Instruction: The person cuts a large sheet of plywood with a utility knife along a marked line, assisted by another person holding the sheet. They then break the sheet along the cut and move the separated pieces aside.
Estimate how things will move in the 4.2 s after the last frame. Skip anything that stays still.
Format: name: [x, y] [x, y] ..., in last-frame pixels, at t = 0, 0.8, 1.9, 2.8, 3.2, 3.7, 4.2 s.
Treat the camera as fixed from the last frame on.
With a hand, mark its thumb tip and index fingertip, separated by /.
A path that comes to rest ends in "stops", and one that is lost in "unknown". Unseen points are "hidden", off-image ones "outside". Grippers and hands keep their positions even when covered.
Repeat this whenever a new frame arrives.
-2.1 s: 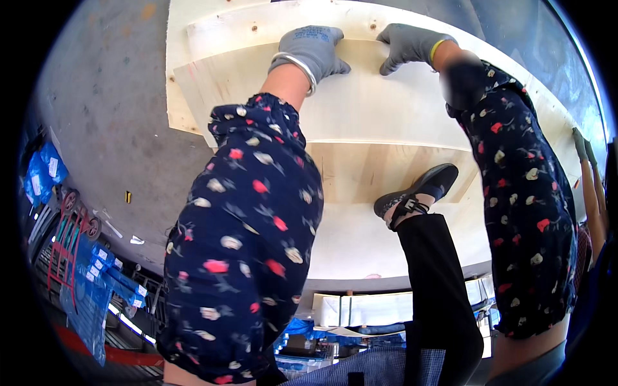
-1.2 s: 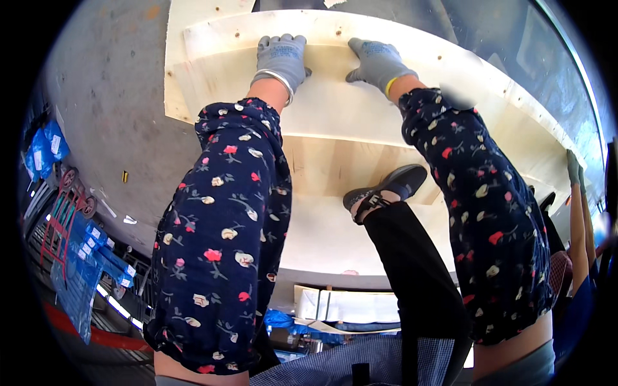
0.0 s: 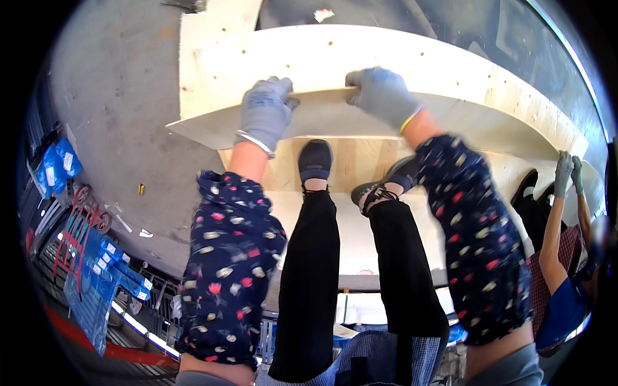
long pale plywood strip: [386, 121] [420, 174] [454, 177] [441, 183] [456, 167] [449, 204] [604, 189]
left hand: [293, 101]/[285, 93] [345, 195]/[349, 181] [334, 193]/[339, 173] [327, 206]/[335, 177] [355, 137]/[370, 116] [323, 229]/[346, 201] [209, 344]/[201, 327]
right hand: [353, 99]/[353, 85] [406, 193]/[404, 186] [466, 192]/[467, 185] [446, 203]/[455, 185] [459, 187]/[460, 177] [461, 221]/[472, 205] [506, 347]/[542, 329]

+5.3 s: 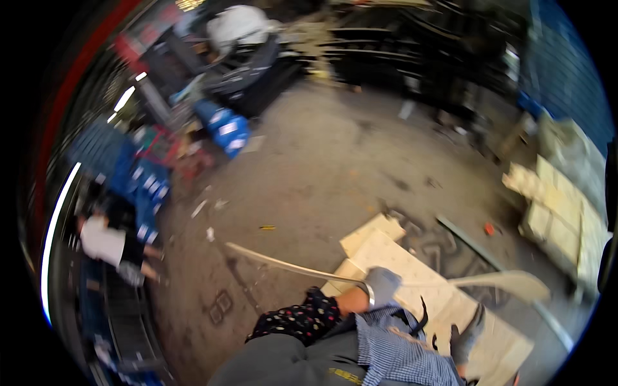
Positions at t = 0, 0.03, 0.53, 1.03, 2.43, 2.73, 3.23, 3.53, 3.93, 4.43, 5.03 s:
long pale plywood strip: [410, 284] [419, 290] [378, 280] [399, 266] [492, 222] [522, 209] [544, 221] [539, 192] [511, 184] [497, 171] [485, 161]
left hand: [390, 289]/[390, 284] [395, 297]/[396, 291] [397, 287]/[395, 284] [398, 284]/[397, 283] [438, 114]/[442, 117] [459, 107]/[463, 111] [489, 108]/[488, 107] [490, 109]/[489, 107] [488, 117]/[486, 115] [477, 106]/[475, 101] [474, 98]/[475, 93]
right hand: [452, 317]/[471, 303] [458, 308]/[476, 291] [451, 279]/[450, 265] [452, 304]/[453, 295] [498, 229]/[500, 227] [524, 209]/[523, 210] [533, 200]/[535, 201] [471, 236]/[470, 239] [369, 175]/[366, 179] [388, 179]/[387, 182] [348, 149]/[346, 150]

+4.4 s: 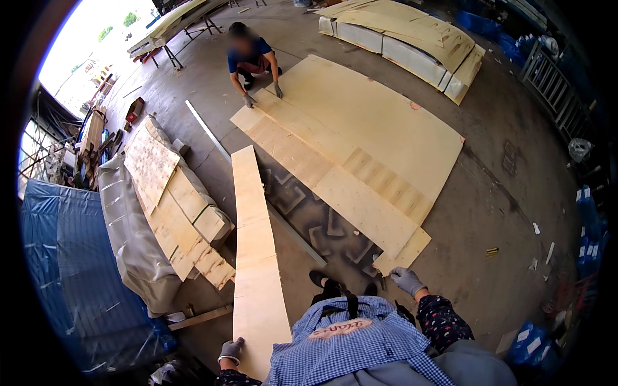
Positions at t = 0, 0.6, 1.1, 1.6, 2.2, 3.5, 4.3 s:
long pale plywood strip: [256, 256] [258, 267] [262, 272] [262, 280] [267, 288] [290, 283] [290, 283]
left hand: [242, 339]/[240, 346] [240, 349]/[235, 355] [242, 352]/[240, 358] [252, 365]/[252, 369] [260, 374]/[258, 378] outside [294, 361]/[289, 359]
right hand: [392, 275]/[392, 274] [426, 324]/[427, 324] [400, 344]/[398, 343] [401, 329]/[403, 326] [424, 345]/[426, 345] [428, 321]/[428, 319] [432, 335]/[432, 337]

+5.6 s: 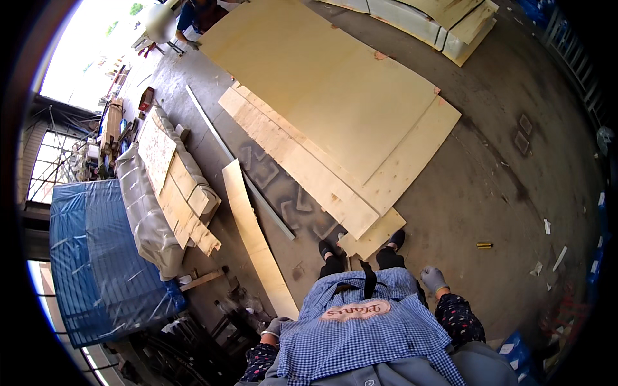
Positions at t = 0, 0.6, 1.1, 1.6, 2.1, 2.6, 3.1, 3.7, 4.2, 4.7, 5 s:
yellow utility knife: hidden hidden hidden hidden [368, 277] [437, 252] [401, 271] [373, 239] [379, 231] stops
left hand: [291, 321]/[291, 321] [375, 283]/[373, 268] [370, 253]/[367, 250] [352, 266]/[352, 261] [349, 273]/[347, 264] [334, 274]/[330, 269] [294, 250]/[293, 246] [303, 220]/[301, 220] [316, 203]/[315, 208] stops
right hand: [422, 271]/[424, 272] [410, 282]/[402, 275] [373, 276]/[371, 270] [349, 292]/[341, 281] [385, 284]/[374, 271] [433, 260]/[436, 260] [393, 278]/[398, 280] [368, 238]/[369, 241] [375, 227]/[376, 229] stops

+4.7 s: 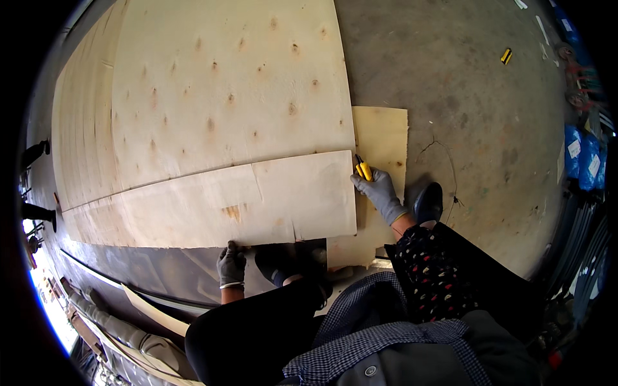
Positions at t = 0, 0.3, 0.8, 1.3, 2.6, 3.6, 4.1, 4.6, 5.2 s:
long plywood strip with brown stains: [150, 214] [150, 214] [150, 214] [147, 215] [151, 214] [124, 238] stops
yellow utility knife: [364, 170] [364, 165] [367, 166] [368, 164] [366, 161] [375, 151] [315, 178] [318, 193] [319, 195]
right hand: [351, 177]/[354, 176] [350, 171]/[354, 169] [353, 170]/[357, 170] [353, 170]/[357, 169] [354, 168]/[359, 169] [365, 163]/[371, 155] [324, 188]/[323, 174] [325, 198]/[324, 183] [325, 212]/[329, 195]

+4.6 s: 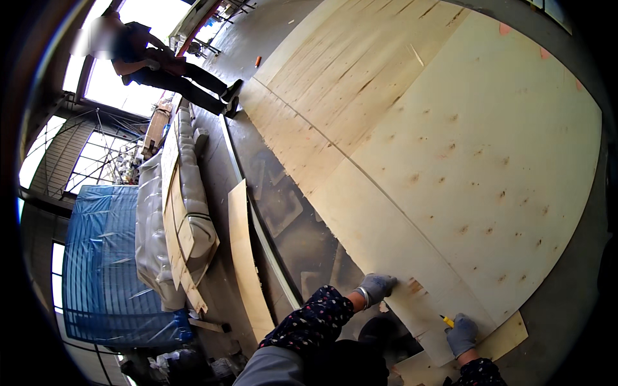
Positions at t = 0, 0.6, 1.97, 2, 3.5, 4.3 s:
left hand: [389, 289]/[391, 287] [360, 347]/[362, 326] unknown
right hand: [447, 328]/[458, 321] [446, 341]/[457, 335] unknown

